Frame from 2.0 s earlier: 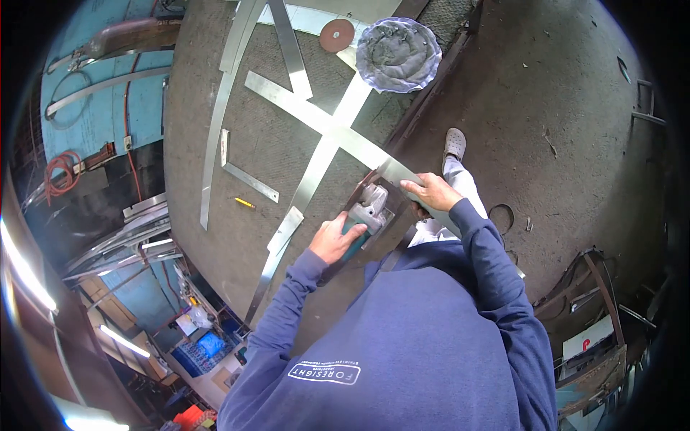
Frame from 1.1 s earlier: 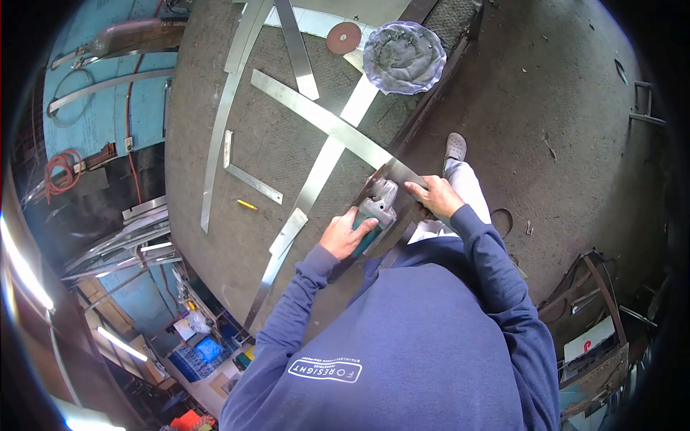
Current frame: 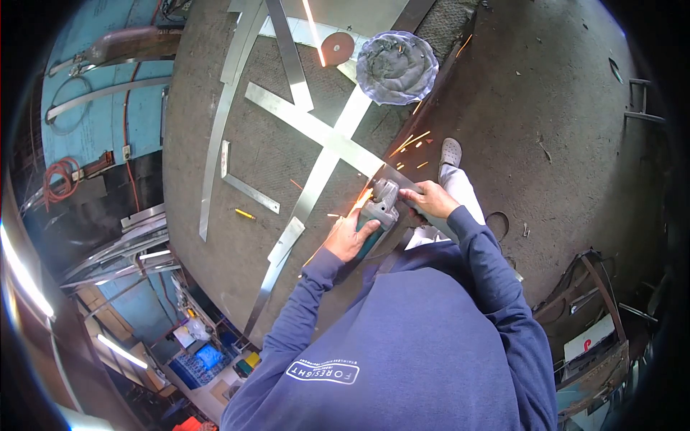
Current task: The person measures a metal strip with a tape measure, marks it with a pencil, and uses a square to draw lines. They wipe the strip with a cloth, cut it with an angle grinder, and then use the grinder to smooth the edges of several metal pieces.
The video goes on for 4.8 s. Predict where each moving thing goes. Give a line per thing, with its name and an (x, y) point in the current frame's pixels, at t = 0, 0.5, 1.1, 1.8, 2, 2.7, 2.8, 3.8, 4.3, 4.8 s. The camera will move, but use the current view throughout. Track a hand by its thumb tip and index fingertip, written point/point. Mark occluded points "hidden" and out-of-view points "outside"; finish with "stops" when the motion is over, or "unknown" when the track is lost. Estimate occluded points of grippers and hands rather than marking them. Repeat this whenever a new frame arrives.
teal angle grinder: (376, 215) (377, 214) (375, 214) (375, 211) (376, 205) (336, 359) (344, 369) (454, 398) (432, 386) (441, 396)
flat steel strip: (329, 137) (328, 137) (327, 138) (327, 137) (307, 125) stops
flat steel strip offcut: hidden hidden hidden hidden (487, 236) (446, 177) (409, 198) (467, 212) (460, 277) (509, 317)
left hand: (377, 219)/(367, 203) (378, 216)/(368, 204) (379, 217)/(367, 207) (377, 213)/(368, 207) (377, 208)/(373, 203) (301, 345)/(357, 366) (305, 358)/(365, 371) (411, 411)/(474, 380) (397, 400)/(441, 367) (402, 403)/(453, 383)
right hand: (402, 189)/(404, 197) (402, 189)/(405, 197) (398, 189)/(404, 193) (394, 195)/(402, 195) (401, 190)/(411, 186) (358, 247)/(359, 247) (341, 268)/(341, 267) (434, 295)/(426, 295) (450, 338)/(457, 316) (443, 352)/(468, 333)

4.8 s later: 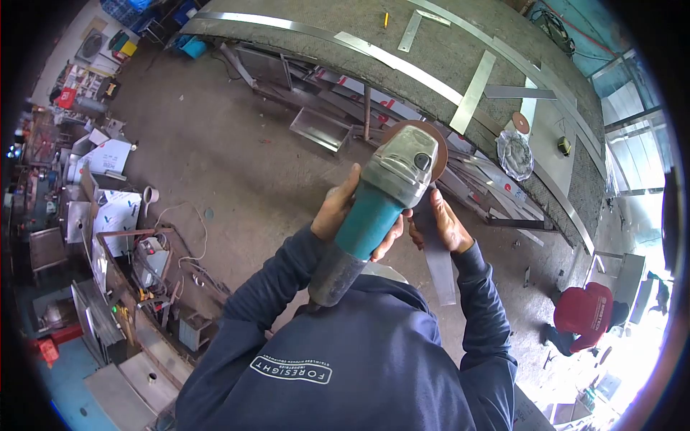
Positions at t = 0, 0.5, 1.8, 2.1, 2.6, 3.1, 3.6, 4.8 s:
teal angle grinder: (379, 205) (362, 197) (376, 95) (422, 140) (445, 179) (475, 161) (488, 138) (503, 138)
flat steel strip: (473, 92) (473, 92) (473, 92) (474, 91) (474, 93) (480, 93) (486, 98) (487, 79)
flat steel strip offcut: (436, 248) (469, 218) (536, 96) (521, 90) stops
left hand: (347, 157)/(406, 210) (332, 160)/(389, 197) (344, 82)/(383, 90) (394, 130)/(417, 133) (420, 187)/(443, 169) (435, 159)/(480, 157) (457, 119)/(489, 137) (489, 126)/(503, 153)
right hand: (441, 184)/(413, 214) (495, 156)/(460, 193) (511, 93)/(512, 77) (486, 104)/(475, 90) (468, 120)/(454, 108) (472, 109)/(465, 93) (480, 113)/(479, 101) (492, 99)/(484, 76)

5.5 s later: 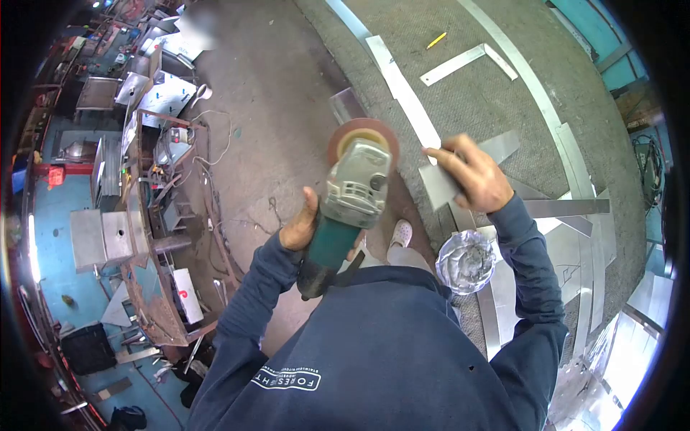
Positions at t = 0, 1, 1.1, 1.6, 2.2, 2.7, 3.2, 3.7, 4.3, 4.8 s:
teal angle grinder: (347, 205) (346, 210) (340, 202) (311, 197) (334, 206) (303, 185) (251, 145) (256, 92) (313, 66) (296, 74)
flat steel strip: (474, 164) (446, 149) (448, 152) (464, 128) (449, 148) (450, 131) (555, 99) (560, 190) (497, 103) (453, 117)
left hand: (294, 181)/(365, 210) (300, 188)/(359, 229) (291, 176)/(355, 210) (267, 175)/(328, 182) (299, 179)/(356, 217) (260, 163)/(320, 186) (224, 137)/(268, 133) (233, 82)/(273, 87) (292, 50)/(328, 70) (283, 66)/(308, 84)
right hand: (456, 180)/(435, 148) (414, 184)/(399, 148) (417, 190)/(401, 156) (452, 133)/(443, 100) (418, 182)/(406, 149) (429, 151)/(420, 119) (548, 103)/(553, 100) (595, 199)/(592, 203) (498, 110)/(502, 110) (472, 152)/(486, 139)

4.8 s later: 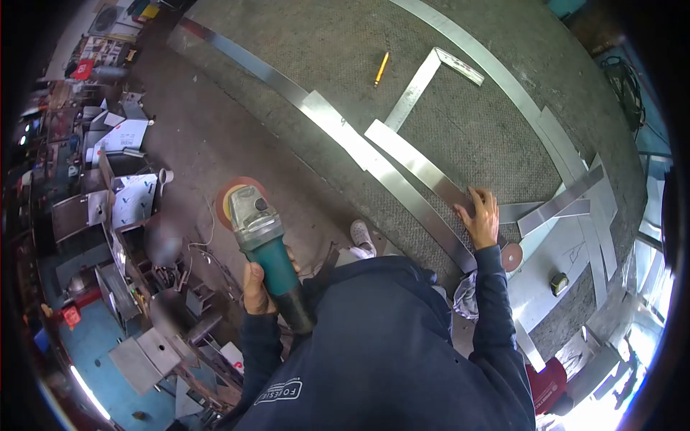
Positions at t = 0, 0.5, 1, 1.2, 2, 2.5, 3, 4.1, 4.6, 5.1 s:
teal angle grinder: (265, 250) (260, 246) (233, 261) (229, 267) (221, 272) (224, 300) (242, 231) (266, 275) (289, 300) (256, 346)
flat steel strip: (433, 179) (437, 185) (427, 194) (448, 200) (541, 194) (541, 194) (541, 194) (541, 194) (541, 194) hidden
short steel plate: (337, 129) (337, 129) (337, 129) (337, 129) (336, 122) (366, 103) (426, 73) stops
left hand: (250, 263)/(279, 240) (272, 265)/(276, 238) (241, 272)/(240, 243) (234, 276)/(235, 247) (220, 274)/(229, 252) (217, 320)/(230, 276) (222, 246)/(263, 218) (237, 264)/(281, 255) (260, 297)/(301, 284) (235, 346)/(254, 332)
right hand: (460, 202)/(472, 184) (452, 212)/(462, 194) (439, 224)/(449, 219) (447, 226)/(451, 225) (349, 150)/(363, 121) (370, 125)/(382, 102) (454, 247)/(472, 228) (528, 257)/(540, 250) (461, 265)/(478, 247) (425, 273)/(428, 262)

